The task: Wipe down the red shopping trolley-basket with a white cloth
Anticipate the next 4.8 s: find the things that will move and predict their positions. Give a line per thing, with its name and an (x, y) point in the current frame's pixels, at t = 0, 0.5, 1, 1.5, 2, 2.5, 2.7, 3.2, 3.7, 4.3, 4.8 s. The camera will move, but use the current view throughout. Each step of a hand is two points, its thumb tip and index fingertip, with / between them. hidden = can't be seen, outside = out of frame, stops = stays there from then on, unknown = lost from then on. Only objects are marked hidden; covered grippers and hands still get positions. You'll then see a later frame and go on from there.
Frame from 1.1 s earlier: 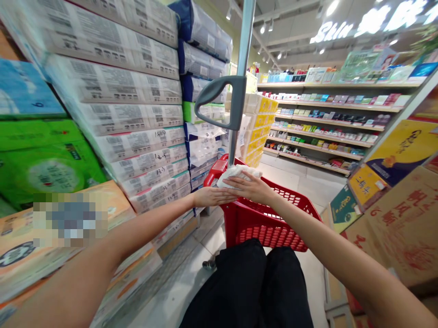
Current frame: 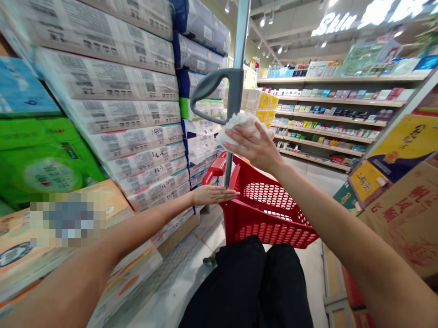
white cloth: (242, 129) (237, 169) (237, 159) (239, 126) (237, 170) (238, 162) (236, 172) (238, 149) (240, 129) (238, 145) (237, 173)
right hand: (243, 151)/(223, 145) (237, 183)/(220, 183) (236, 176)/(219, 172) (242, 146)/(221, 140) (237, 185)/(222, 185) (235, 179)/(220, 174) (236, 188)/(221, 186) (237, 168)/(221, 162) (241, 147)/(221, 140) (242, 160)/(222, 159) (236, 189)/(220, 187)

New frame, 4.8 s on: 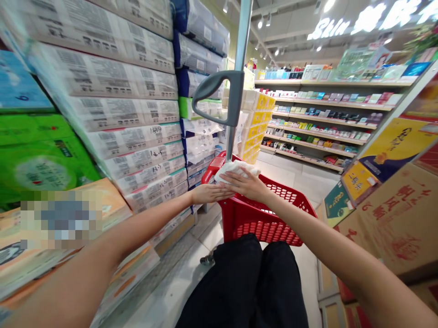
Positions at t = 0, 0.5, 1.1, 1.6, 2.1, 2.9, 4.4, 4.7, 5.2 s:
white cloth: (236, 172) (239, 147) (242, 131) (243, 127) (239, 163) (246, 204) (250, 209) (286, 222) (250, 209)
left hand: (216, 195)/(230, 197) (216, 193)/(232, 197) (217, 193)/(232, 198) (216, 193)/(234, 198) (216, 194)/(232, 199) (227, 209)/(235, 194) (230, 213)/(241, 197) stops
right hand: (234, 188)/(220, 185) (237, 166)/(220, 160) (241, 152)/(225, 145) (245, 148)/(225, 143) (240, 179)/(222, 179) (242, 217)/(235, 197) (244, 222)/(239, 200) (281, 237)/(275, 214) (244, 222)/(239, 200)

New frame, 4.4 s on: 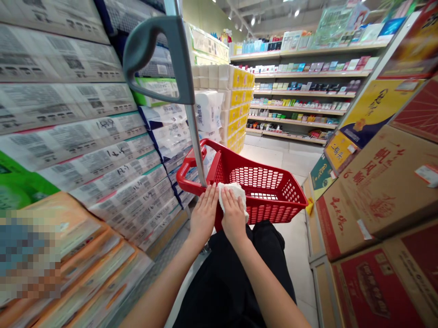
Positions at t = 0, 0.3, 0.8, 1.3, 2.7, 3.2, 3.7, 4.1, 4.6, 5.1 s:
white cloth: (233, 198) (271, 204) (233, 198) (255, 204) (276, 206) (243, 201) (245, 202) (264, 204) (235, 199) (270, 205)
right hand: (228, 212)/(220, 190) (268, 219)/(260, 197) (228, 212)/(220, 190) (249, 216)/(244, 194) (271, 219)/(265, 198) (240, 214)/(232, 192) (239, 215)/(234, 191) (257, 218)/(249, 195) (231, 213)/(225, 190) (266, 218)/(260, 197)

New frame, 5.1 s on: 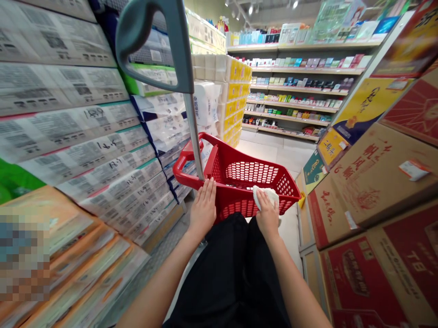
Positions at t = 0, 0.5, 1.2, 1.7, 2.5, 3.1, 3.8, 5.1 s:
white cloth: (266, 199) (232, 193) (229, 191) (257, 197) (250, 196) (268, 199) (261, 198) (233, 192)
right hand: (262, 211)/(256, 190) (228, 205)/(221, 184) (223, 202)/(216, 182) (250, 206)/(245, 187) (242, 204)/(239, 185) (262, 209)/(258, 189) (257, 209)/(251, 189) (228, 202)/(220, 182)

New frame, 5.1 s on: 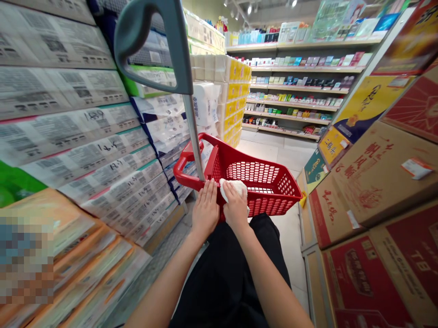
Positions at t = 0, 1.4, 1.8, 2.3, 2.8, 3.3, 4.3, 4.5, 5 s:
white cloth: (234, 192) (239, 194) (258, 196) (229, 192) (262, 199) (254, 196) (266, 199) (233, 193) (270, 200)
right hand: (229, 202)/(221, 182) (235, 205)/(228, 184) (255, 209)/(248, 189) (222, 204)/(215, 184) (254, 208)/(251, 189) (252, 209)/(245, 189) (259, 209)/(255, 189) (228, 204)/(221, 183) (265, 212)/(259, 191)

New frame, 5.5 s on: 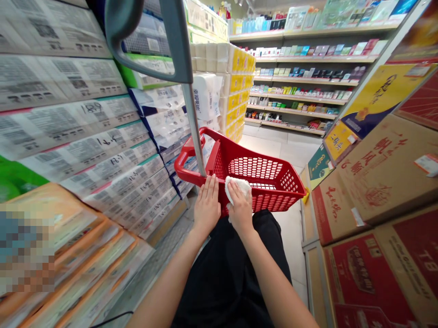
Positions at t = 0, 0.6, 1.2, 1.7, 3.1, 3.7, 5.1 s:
white cloth: (238, 190) (230, 188) (262, 195) (257, 193) (235, 189) (229, 187) (252, 193)
right hand: (234, 204)/(226, 182) (226, 200)/(219, 178) (253, 203)/(251, 184) (255, 206)/(247, 185) (231, 201)/(221, 181) (225, 198)/(218, 178) (245, 198)/(239, 181)

